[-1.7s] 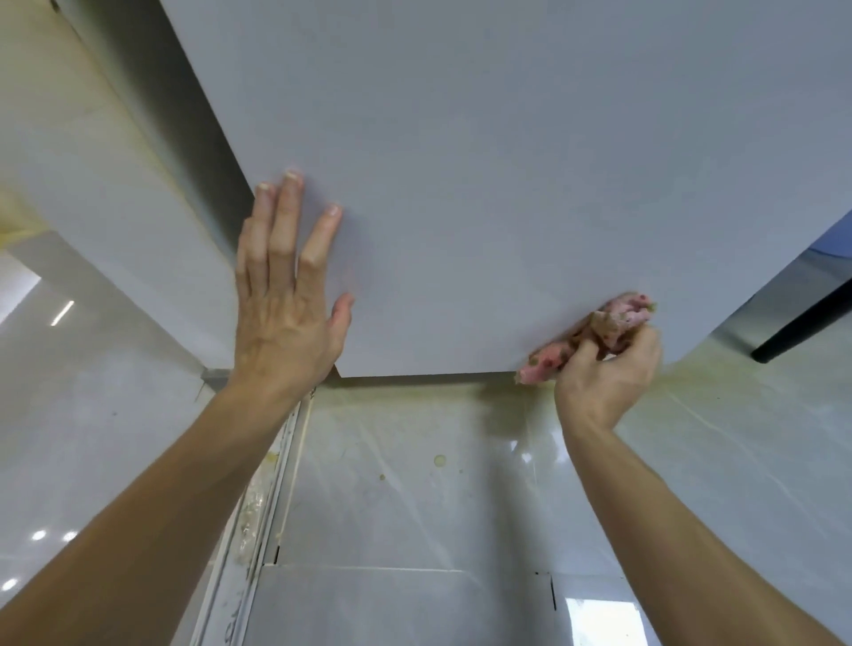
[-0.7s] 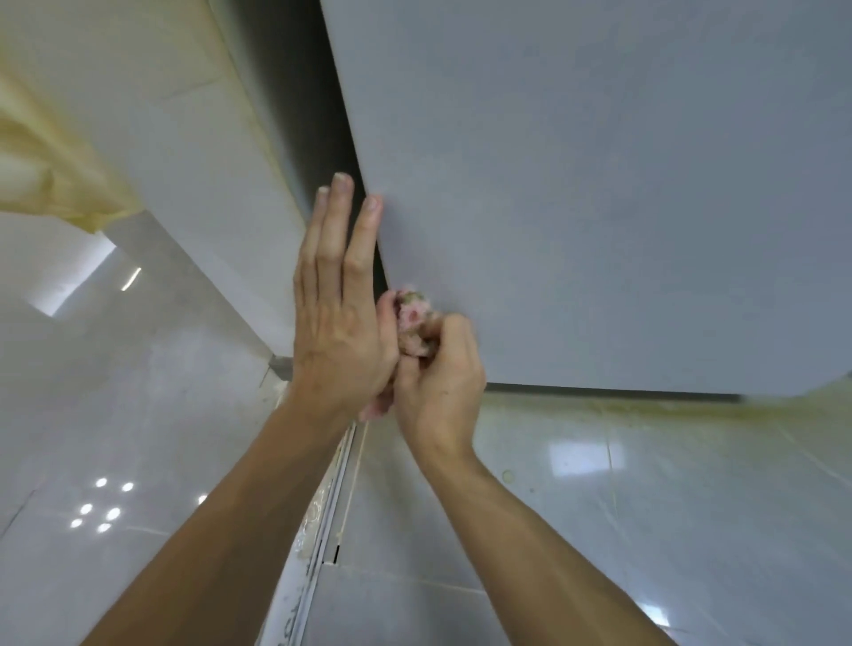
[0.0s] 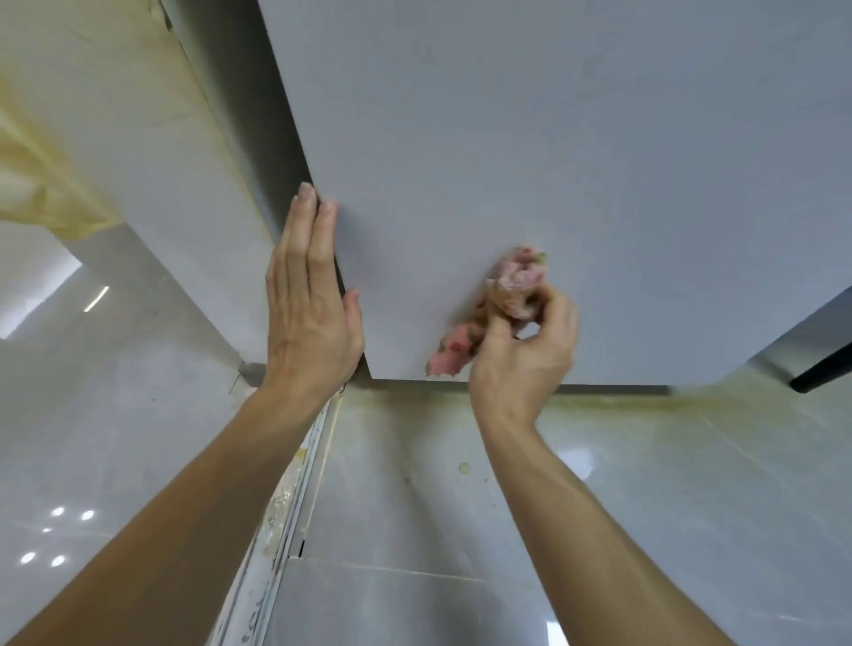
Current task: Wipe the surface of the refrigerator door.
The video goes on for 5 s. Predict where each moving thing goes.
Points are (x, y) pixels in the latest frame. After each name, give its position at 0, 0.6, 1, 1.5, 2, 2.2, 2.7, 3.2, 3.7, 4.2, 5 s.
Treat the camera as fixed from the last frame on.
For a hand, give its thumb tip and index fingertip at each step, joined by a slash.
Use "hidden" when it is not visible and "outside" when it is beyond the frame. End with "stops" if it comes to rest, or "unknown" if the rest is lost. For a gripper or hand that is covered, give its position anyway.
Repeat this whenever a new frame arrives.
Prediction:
pink floral cloth: (498, 306) (340, 293) (380, 115) (459, 350) (541, 224) (504, 333) (745, 133) (633, 337) outside outside (653, 300)
left hand: (346, 287)/(313, 201) (313, 269)/(284, 190) (306, 277)/(271, 166) (306, 254)/(238, 160) (370, 251)/(330, 171) (429, 280)/(394, 191) (461, 284)/(480, 189) (492, 280)/(503, 182) (543, 290)/(573, 194) (536, 294)/(571, 197) (531, 291)/(566, 198)
right hand: (505, 305)/(518, 296) (349, 308)/(346, 280) (427, 162)/(419, 118) (508, 352)/(478, 332) (595, 240)/(563, 219) (566, 331)/(526, 316) (763, 192)/(783, 110) (680, 328)/(645, 316) outside outside unknown

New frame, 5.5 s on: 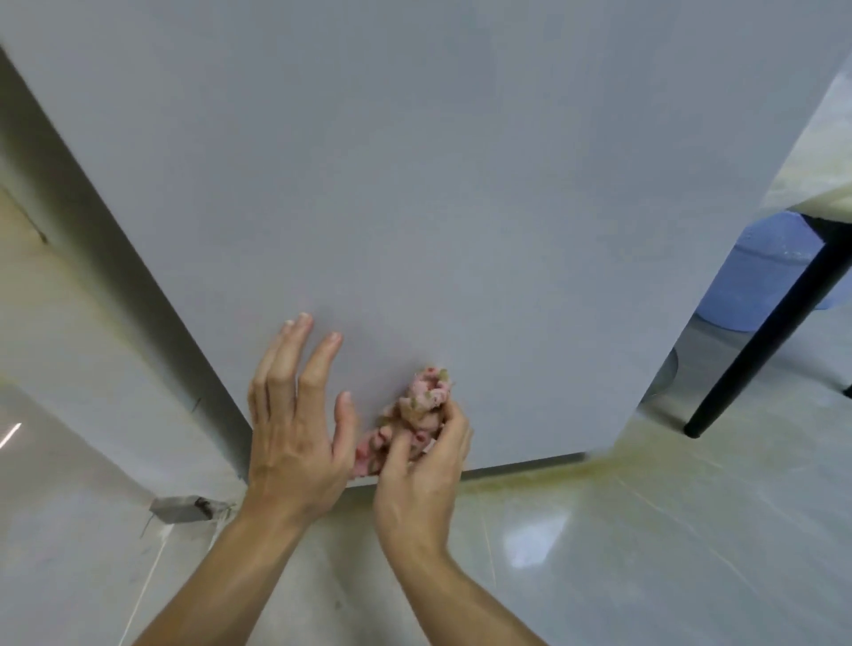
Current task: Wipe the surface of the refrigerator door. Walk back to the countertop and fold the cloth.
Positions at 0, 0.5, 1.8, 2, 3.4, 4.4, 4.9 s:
pink floral cloth: (413, 417) (569, 228) (364, 389) (342, 403) hidden hidden hidden
left hand: (338, 385)/(326, 327) (305, 345)/(240, 276) (407, 320)/(340, 247) (383, 418)/(373, 242) unknown
right hand: (408, 422)/(435, 385) (567, 241)/(612, 193) (387, 317)/(357, 361) (414, 334)/(347, 423) unknown

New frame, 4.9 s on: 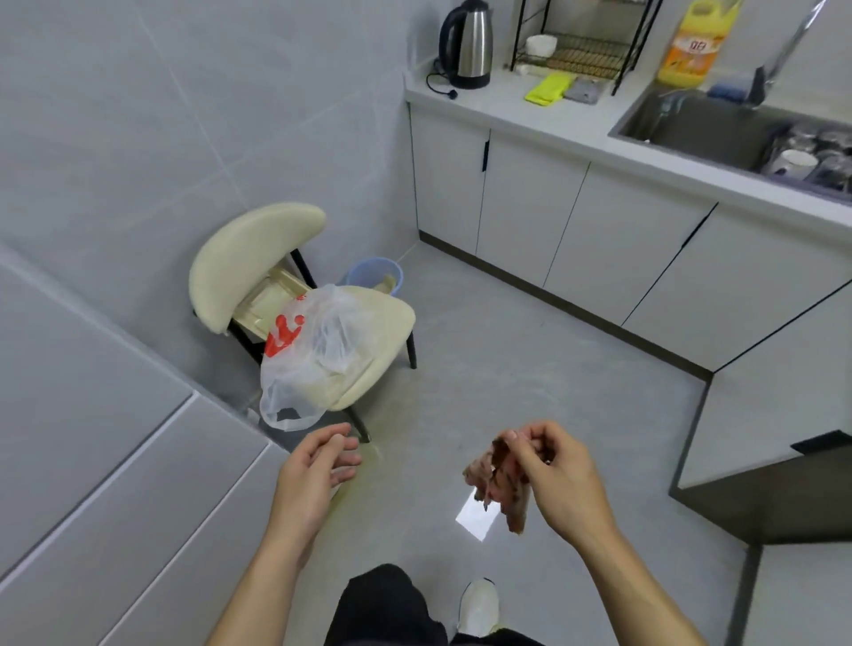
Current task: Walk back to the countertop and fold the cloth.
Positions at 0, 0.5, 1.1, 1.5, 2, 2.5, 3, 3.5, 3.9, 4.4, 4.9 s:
pink floral cloth: (502, 480) (535, 338) (542, 228) (573, 167) (585, 115) (570, 73) (589, 66) (580, 60) (580, 58) (601, 4) (569, 94)
left hand: (336, 440)/(352, 430) (406, 292)/(419, 289) (443, 203)/(453, 203) (481, 153)/(490, 152) (505, 123)/(513, 122) (543, 79)/(550, 72) (584, 68)/(587, 66) (574, 55)/(574, 52) (569, 38)/(574, 40) outside (529, 100)/(534, 99)
right hand: (515, 439)/(520, 457) (552, 308)/(549, 320) (567, 208)/(564, 214) (585, 152)/(583, 158) (591, 101)/(597, 108) (586, 74)/(584, 66) (603, 50)/(596, 45) (602, 41)/(599, 48) (619, 47)/(612, 49) (641, 3)/(643, 4) (595, 117)/(592, 119)

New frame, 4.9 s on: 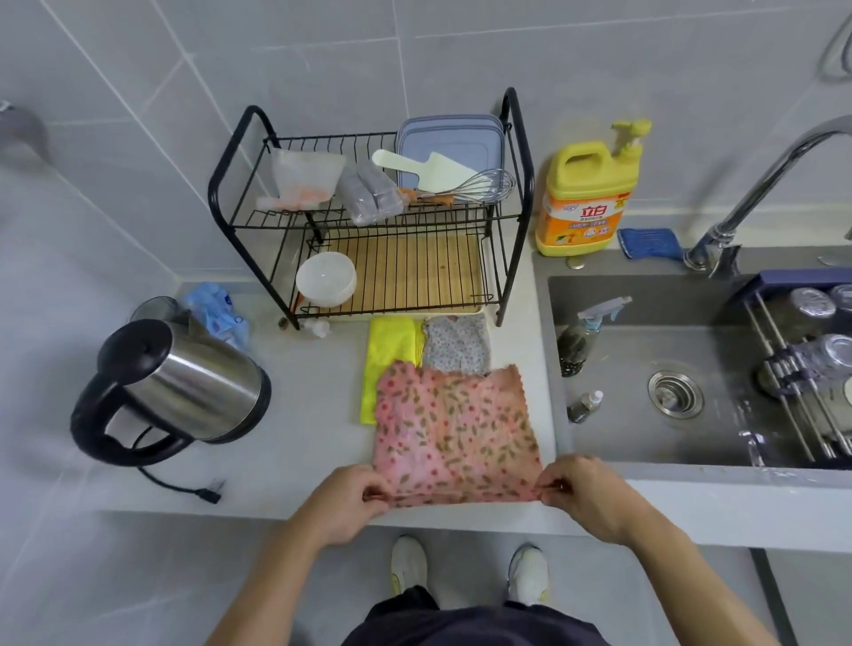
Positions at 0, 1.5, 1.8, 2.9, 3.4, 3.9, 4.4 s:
pink floral cloth: (455, 437) (466, 455) (463, 453) (420, 464) (461, 452) (457, 444) (457, 468)
left hand: (388, 505)/(398, 499) (384, 506)/(378, 489) (395, 464)/(380, 469) (392, 488)/(380, 445) (446, 498)/(453, 461) (435, 474)/(440, 475) (419, 418)/(417, 416)
right hand: (542, 494)/(534, 490) (535, 469)/(552, 475) (531, 456)/(539, 456) (450, 494)/(463, 464) (482, 498)/(482, 469) (486, 471)/(493, 479) (488, 409)/(496, 410)

